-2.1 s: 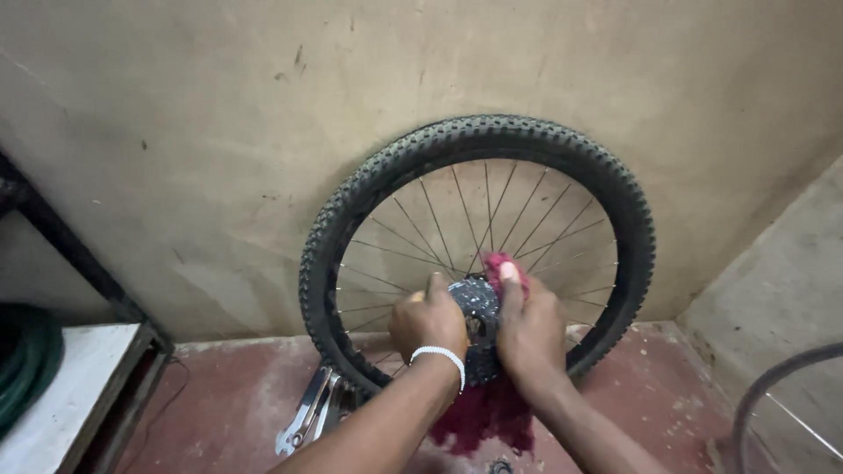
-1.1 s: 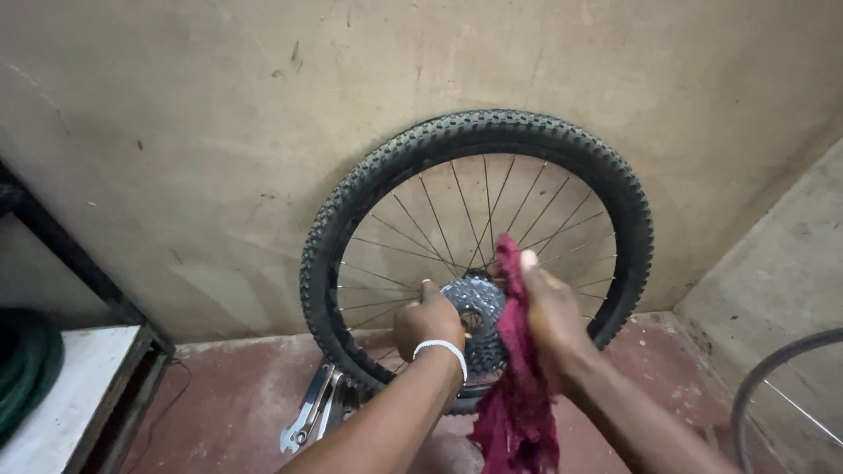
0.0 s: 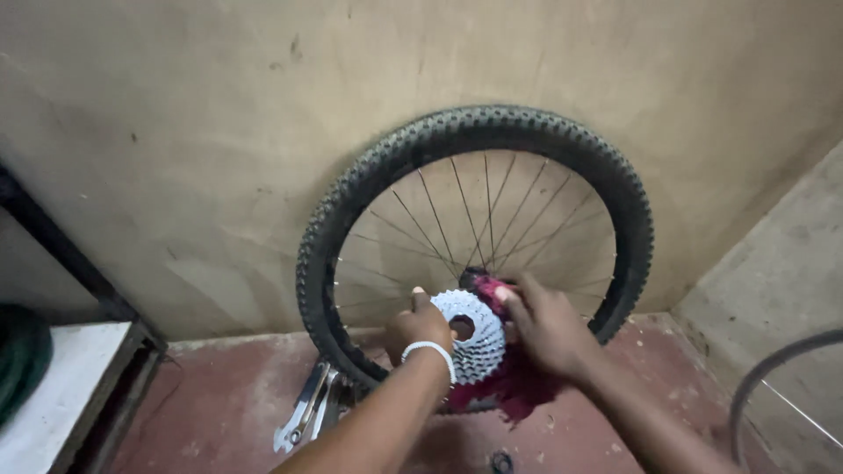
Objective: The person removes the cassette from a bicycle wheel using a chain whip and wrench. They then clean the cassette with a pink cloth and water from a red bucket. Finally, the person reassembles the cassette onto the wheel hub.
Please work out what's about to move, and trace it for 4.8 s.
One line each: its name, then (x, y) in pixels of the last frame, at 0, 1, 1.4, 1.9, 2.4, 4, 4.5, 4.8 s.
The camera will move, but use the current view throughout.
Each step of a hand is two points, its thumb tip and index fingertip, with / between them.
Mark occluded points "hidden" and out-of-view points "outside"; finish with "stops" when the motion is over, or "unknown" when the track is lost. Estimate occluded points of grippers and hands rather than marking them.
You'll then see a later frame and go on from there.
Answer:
bicycle cassette: (465, 334) (451, 450) (448, 453) (448, 453) (448, 453) (448, 453) (448, 453) (454, 457)
pink cloth: (515, 371) (533, 451) stops
left hand: (419, 289)/(436, 323) (437, 442)/(425, 448) (407, 360)/(399, 360) outside outside outside (335, 356)/(328, 349) (455, 441)/(435, 421)
right hand: (506, 294)/(507, 287) (476, 423)/(476, 414) (407, 342)/(414, 339) outside outside (388, 390)/(397, 378) (538, 419)/(529, 423) (524, 430)/(522, 424)

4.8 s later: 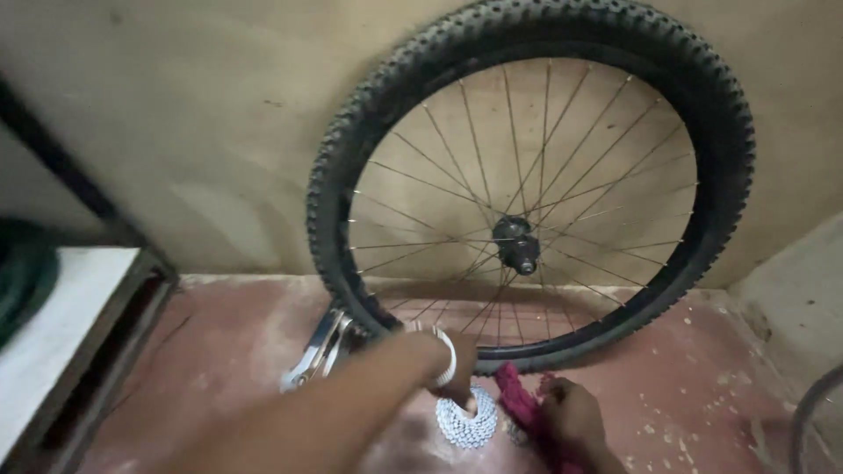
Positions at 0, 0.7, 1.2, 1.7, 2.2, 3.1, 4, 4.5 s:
bicycle cassette: (466, 416) (473, 420) (479, 414) (501, 384) (489, 284) (529, 274) (528, 275) (542, 317)
pink cloth: (529, 411) (529, 411) (529, 411) (568, 415) (620, 354) (599, 291) (589, 331) (571, 222)
left hand: (471, 406)/(450, 381) (467, 352)/(440, 376) (448, 333)/(445, 368) (461, 290)/(468, 343) (451, 169)/(440, 237) (492, 159)/(493, 229) (490, 170)/(498, 228) (569, 210)/(532, 240)
right hand: (547, 398)/(545, 391) (493, 394)/(497, 416) (503, 367)/(497, 377) (579, 392)/(588, 387) (604, 231)/(594, 249) (679, 174)/(671, 203) (662, 192)/(626, 220) (599, 182)/(561, 214)

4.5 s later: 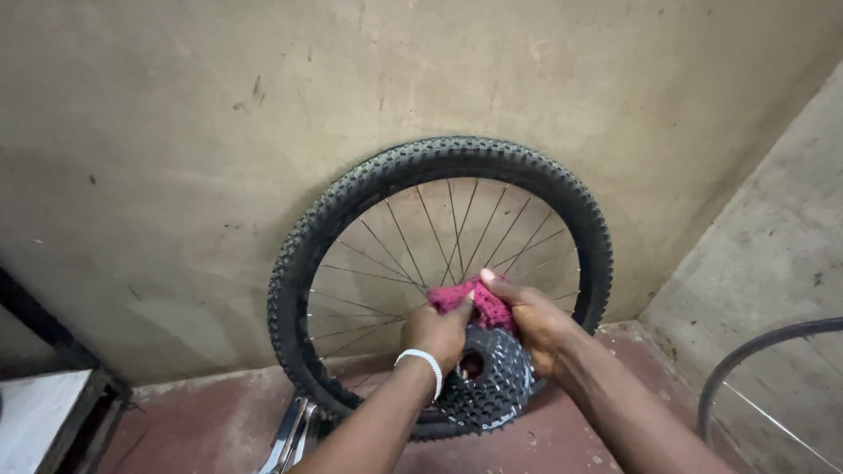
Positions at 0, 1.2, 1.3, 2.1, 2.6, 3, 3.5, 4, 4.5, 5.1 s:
bicycle cassette: (483, 377) (444, 333) (445, 327) (424, 323) (424, 329) (436, 337) (464, 329) (450, 334) (472, 339) (472, 332)
pink cloth: (474, 304) (468, 365) (472, 362) (463, 342) (507, 328) (474, 362) (509, 355) (489, 348) (494, 320) (546, 307)
left hand: (473, 294)/(454, 318) (411, 277)/(415, 322) (410, 273)/(419, 318) (371, 285)/(389, 307) (380, 278)/(390, 299) (401, 293)/(407, 306) (411, 270)/(423, 299) (413, 270)/(422, 300) (456, 256)/(459, 304) (410, 263)/(426, 308)
right hand: (488, 273)/(467, 299) (484, 282)/(486, 288) (494, 282)/(496, 295) (451, 316)/(457, 299) (497, 280)/(506, 280) (462, 307)/(458, 299) (530, 282)/(521, 294) (467, 290)/(458, 293) (479, 282)/(483, 283) (544, 249)/(551, 247)

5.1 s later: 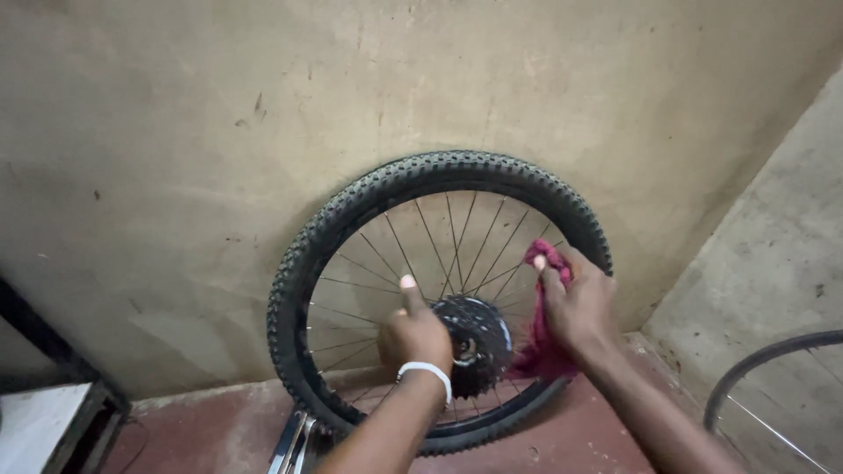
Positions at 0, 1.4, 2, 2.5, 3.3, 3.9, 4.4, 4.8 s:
bicycle cassette: (470, 346) (449, 348) (468, 363) (446, 353) (456, 340) (457, 370) (479, 368) (463, 360)
pink cloth: (543, 323) (494, 359) (510, 351) (470, 361) (508, 335) (470, 320) (528, 363) (495, 385)
left hand: (408, 277)/(425, 322) (404, 267)/(423, 306) (419, 282)/(425, 323) (389, 306)/(407, 342) (378, 303)/(404, 332) (416, 279)/(444, 323) (423, 303)/(431, 338) (402, 315)/(434, 342)
right hand: (541, 263)/(548, 261) (469, 310)/(457, 317) (505, 281)/(501, 308) (464, 304)/(471, 316) (532, 279)/(531, 300) (449, 318)/(460, 308) (526, 289)/(540, 304) (480, 303)/(487, 326)

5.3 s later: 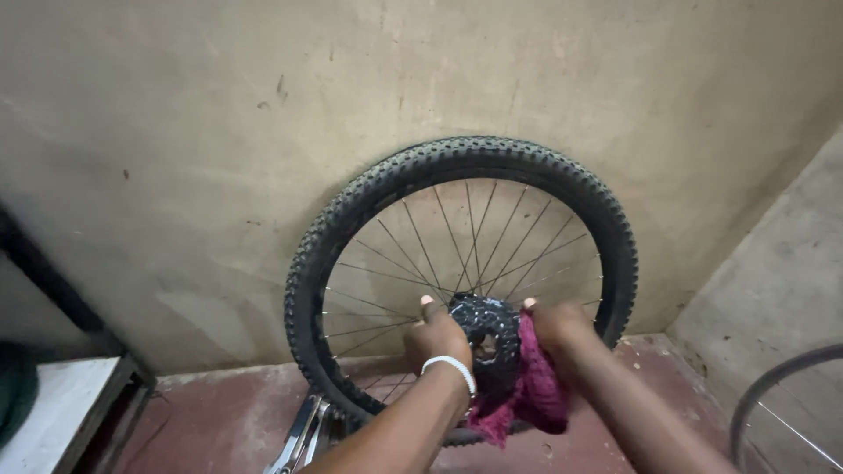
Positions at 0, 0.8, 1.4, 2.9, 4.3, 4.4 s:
bicycle cassette: (485, 346) (464, 337) (471, 345) (482, 337) (470, 351) (472, 350)
pink cloth: (533, 382) (516, 376) (501, 354) (515, 348) (491, 327) (489, 319)
left hand: (426, 294)/(443, 327) (411, 282)/(477, 296) (449, 279)/(497, 304) (452, 263)/(514, 298) (427, 259)/(506, 302) (428, 260)/(499, 304)
right hand: (522, 297)/(526, 329) (485, 303)/(506, 340) (478, 321)/(478, 303) (490, 306)/(490, 293) (468, 327)/(467, 314) (470, 320)/(471, 308)

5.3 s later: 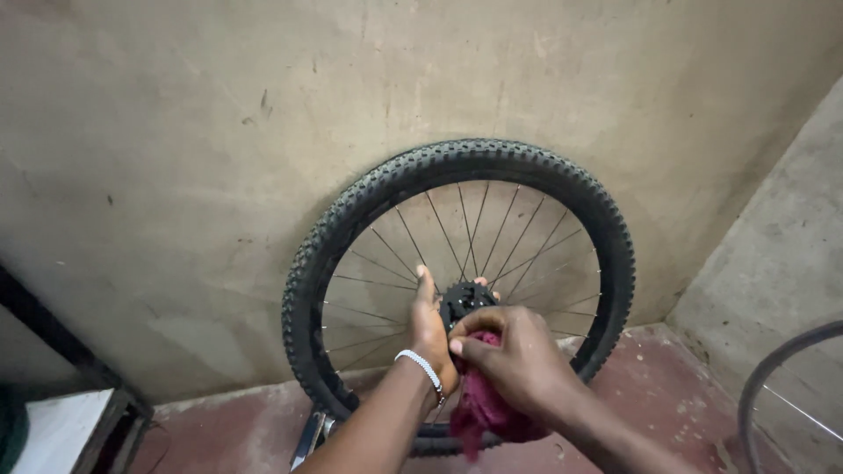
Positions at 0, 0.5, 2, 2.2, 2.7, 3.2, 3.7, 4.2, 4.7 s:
bicycle cassette: (466, 309) (467, 316) (467, 316) (464, 320) (472, 326) (479, 330) (485, 336) (476, 342) (477, 347)
pink cloth: (485, 398) (481, 354) (592, 359) (591, 363) (544, 380) (604, 344) (528, 358) (496, 323) (524, 375)
left hand: (415, 267)/(482, 283) (443, 272)/(473, 284) (418, 265)/(472, 281) (419, 265)/(470, 285) (421, 270)/(481, 285) (432, 274)/(491, 291) (461, 276)/(497, 298) (454, 281)/(486, 305) (461, 282)/(491, 307)
right hand: (457, 352)/(460, 346) (474, 359)/(488, 348) (484, 351)/(482, 331) (482, 357)/(481, 340) (510, 319)/(518, 319) (507, 323)/(514, 317) (508, 311)/(522, 300) (499, 325)/(503, 316) (498, 335)/(498, 321)

